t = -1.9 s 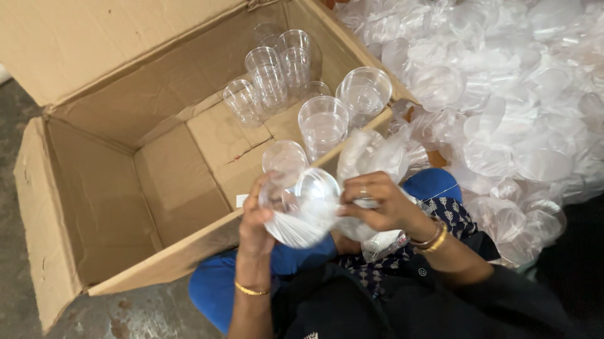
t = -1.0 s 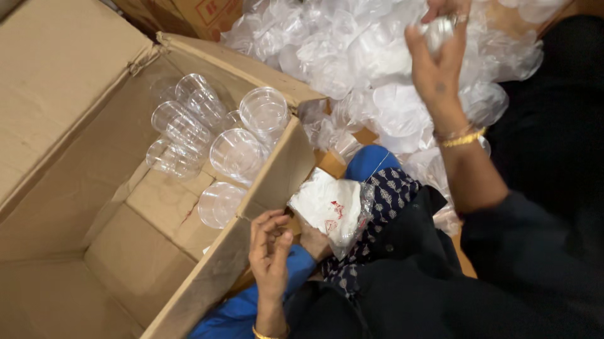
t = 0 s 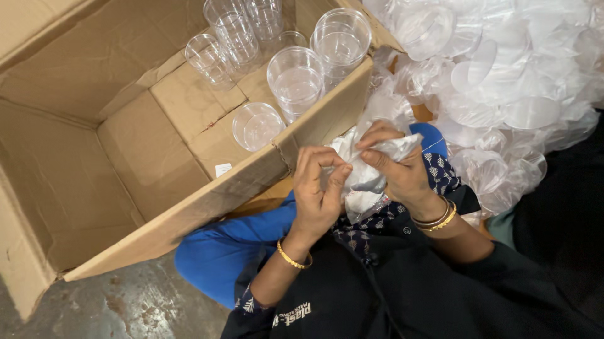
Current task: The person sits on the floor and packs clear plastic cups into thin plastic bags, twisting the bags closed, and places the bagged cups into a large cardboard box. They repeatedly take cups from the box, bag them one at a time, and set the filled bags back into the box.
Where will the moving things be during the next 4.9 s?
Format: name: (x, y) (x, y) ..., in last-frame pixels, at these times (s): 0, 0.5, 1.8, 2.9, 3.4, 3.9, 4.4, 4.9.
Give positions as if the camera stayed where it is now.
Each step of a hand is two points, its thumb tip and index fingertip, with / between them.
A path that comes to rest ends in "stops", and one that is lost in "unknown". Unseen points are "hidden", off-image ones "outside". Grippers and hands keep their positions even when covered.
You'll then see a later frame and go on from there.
bunch of thin plastic bags: (382, 155) (381, 159) (381, 138) (377, 85) (390, 110) (443, 150) (454, 159) (422, 163)
clear plastic cup: (295, 75) (295, 75) (295, 75) (308, 102) (372, 227) (363, 141) hidden hidden
thin plastic bag: hidden hidden (348, 182) (313, 118) (374, 204) (353, 134) hidden hidden
left hand: (349, 165)/(340, 163) (340, 164)/(335, 163) (317, 167)/(319, 175) (292, 121)/(277, 98) (368, 221)/(385, 187) (347, 119)/(349, 111) (424, 167)/(428, 130) (394, 151)/(391, 145)
right hand: (363, 158)/(365, 151) (361, 160)/(376, 149) (369, 145)/(371, 158) (351, 97)/(346, 91) (365, 116)/(367, 120) (454, 140)/(473, 112) (449, 148)/(470, 133) (413, 147)/(423, 143)

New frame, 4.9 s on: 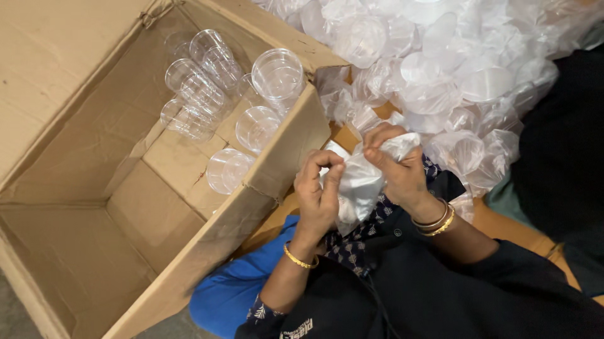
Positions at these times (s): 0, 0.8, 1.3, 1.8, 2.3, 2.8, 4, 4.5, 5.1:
bunch of thin plastic bags: (376, 168) (358, 169) (348, 143) (350, 108) (354, 79) outside (329, 159) (328, 165) (357, 153)
clear plastic cup: (277, 75) (277, 75) (277, 75) (274, 71) (301, 142) (384, 30) hidden hidden hidden
thin plastic bag: hidden hidden (332, 192) (289, 82) (306, 142) (386, 25) hidden hidden hidden
left hand: (345, 164)/(341, 160) (324, 174)/(323, 177) (289, 187)/(277, 179) (255, 86)/(240, 77) (275, 141)/(288, 122) (324, 162)/(311, 121) (327, 177)/(326, 163) (297, 176)/(290, 171) (225, 155)/(210, 152)
right hand: (365, 155)/(374, 149) (354, 158)/(349, 165) (358, 164)/(371, 163) (305, 75)/(310, 75) (318, 104)/(311, 97) outside (333, 167)/(333, 124) (322, 153)/(329, 147) (355, 141)/(354, 140)

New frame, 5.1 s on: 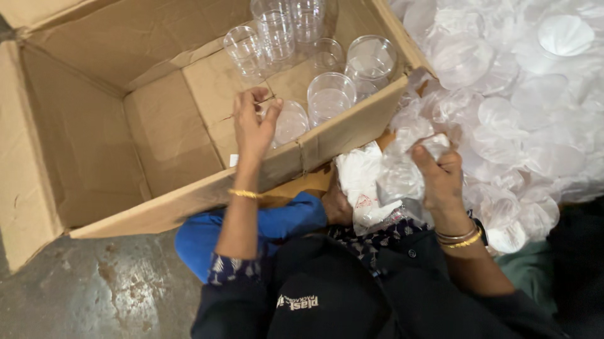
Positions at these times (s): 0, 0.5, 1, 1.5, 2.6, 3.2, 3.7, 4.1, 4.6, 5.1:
bunch of thin plastic bags: (411, 165) (409, 178) (428, 182) (436, 186) (414, 167) (421, 167) (419, 171) (418, 168) (418, 157) (478, 75)
clear plastic cup: (287, 122) (292, 118) (330, 83) (338, 76) stops
thin plastic bag: hidden hidden hidden hidden hidden hidden hidden hidden (362, 183) (370, 113)
left hand: (282, 105)/(268, 95) (306, 131)/(291, 89) (336, 98)/(314, 46) (342, 90)/(336, 58) (377, 161)/(367, 138) (382, 164)/(385, 161) (389, 170)/(388, 162) (382, 180)/(379, 176) (323, 190)/(315, 172) (316, 113)/(318, 102)
right hand: (415, 152)/(413, 150) (419, 149)/(417, 149) (412, 159)/(409, 151) (404, 156)/(412, 155) (413, 155)/(427, 148) (407, 158)/(422, 151) (405, 160)/(413, 157) (413, 159)/(402, 163) (394, 196)/(431, 196) (416, 95)/(415, 80)

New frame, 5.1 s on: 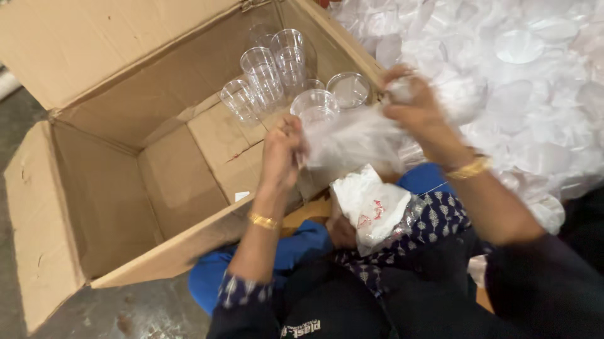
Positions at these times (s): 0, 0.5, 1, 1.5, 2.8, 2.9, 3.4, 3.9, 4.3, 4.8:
bunch of thin plastic bags: (439, 94) (398, 132) (401, 122) (429, 140) (374, 175) (373, 175) (380, 190) (419, 173) (399, 189) (378, 167)
clear plastic cup: (314, 111) (318, 121) (334, 186) (404, 218) hidden hidden hidden hidden hidden hidden
clear plastic cup: (284, 164) (284, 164) (284, 164) (284, 164) (284, 164) (284, 164) (284, 164) (289, 164) (293, 174) (288, 177)
thin plastic bag: (351, 139) (324, 134) (334, 186) (394, 212) hidden hidden hidden hidden hidden hidden
left hand: (303, 146)/(303, 136) (300, 124)/(292, 115) (292, 175)/(308, 139) (383, 222)/(387, 193) (370, 201)/(374, 187) (369, 202)/(372, 188) (363, 217)/(365, 201) (293, 172)/(286, 138) (292, 192)/(298, 153) (283, 199)/(293, 156)
right hand: (389, 118)/(386, 105) (346, 118)/(341, 108) (362, 155)/(351, 148) (389, 168)/(381, 150) (433, 228)/(471, 181) (482, 323)/(550, 288) (388, 184)/(382, 169) (418, 164)/(418, 160) (388, 181)/(387, 183) (359, 175)/(359, 165)

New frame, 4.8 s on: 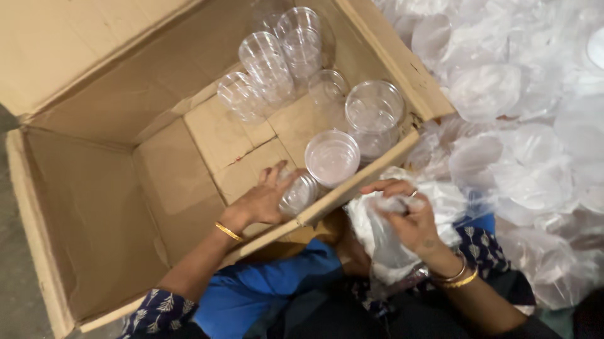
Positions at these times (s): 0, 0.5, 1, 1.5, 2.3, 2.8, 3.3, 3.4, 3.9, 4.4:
bunch of thin plastic bags: (406, 207) (416, 219) (447, 231) (427, 233) (467, 160) (442, 161) (466, 164) (454, 173) (446, 175) outside
clear plastic cup: (296, 193) (338, 143) (337, 143) (337, 143) (337, 143) (342, 157) (357, 225) (350, 216) (395, 307) (468, 177)
thin plastic bag: hidden hidden hidden (393, 238) (355, 171) (348, 164) (358, 222) (353, 215) (394, 276) (471, 166)
left hand: (289, 220)/(302, 170) (337, 181)/(328, 108) (412, 238)/(402, 222) (383, 254)/(378, 226) (306, 173)/(297, 159) (313, 156)/(298, 136) (315, 219)/(317, 155) (305, 222)/(301, 156) (360, 293)/(390, 247) (353, 223)/(360, 199)
right hand: (381, 212)/(381, 203) (401, 208)/(401, 191) (418, 210)/(412, 197) (424, 195)/(407, 201) (406, 157)/(404, 159) (381, 144)/(377, 137) (430, 191)/(417, 187) (421, 197)/(412, 194) (415, 206)/(402, 200) (545, 130)/(541, 112)

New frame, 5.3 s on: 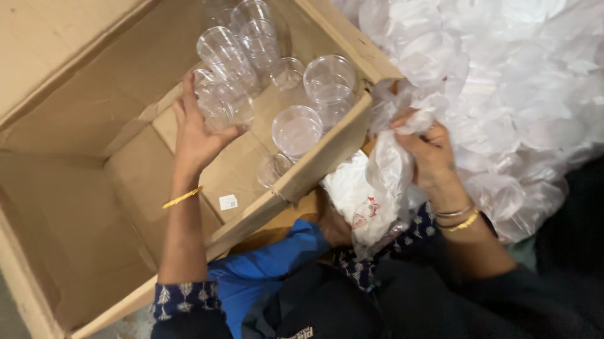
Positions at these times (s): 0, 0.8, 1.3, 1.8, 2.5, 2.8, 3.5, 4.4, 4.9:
bunch of thin plastic bags: (394, 160) (378, 169) (373, 184) (374, 135) (384, 119) (410, 157) (478, 113) (442, 132) (403, 156)
clear plastic cup: (215, 99) (290, 121) (290, 121) (290, 121) (310, 153) (341, 197) (405, 177) hidden hidden
clear plastic cup: hidden (203, 94) (203, 94) (203, 94) (203, 94) (203, 94) (203, 94) (208, 89) (214, 101)
thin plastic bag: hidden hidden (338, 197) (325, 170) (318, 166) (344, 197) (417, 167) hidden hidden
left hand: (250, 137)/(207, 85) (353, 164)/(347, 164) (311, 176)/(308, 185) (272, 158)/(264, 143) (276, 157)/(283, 132) (304, 190)/(317, 145) (364, 199)/(369, 156) (226, 107)/(195, 77) (231, 118)/(200, 90)
right hand: (399, 135)/(401, 124) (370, 153)/(377, 145) (373, 163)/(365, 159) (362, 129)/(363, 125) (354, 122)/(349, 118) (387, 153)/(380, 161) (476, 95)/(477, 95) (460, 127)/(458, 127) (411, 154)/(410, 154)

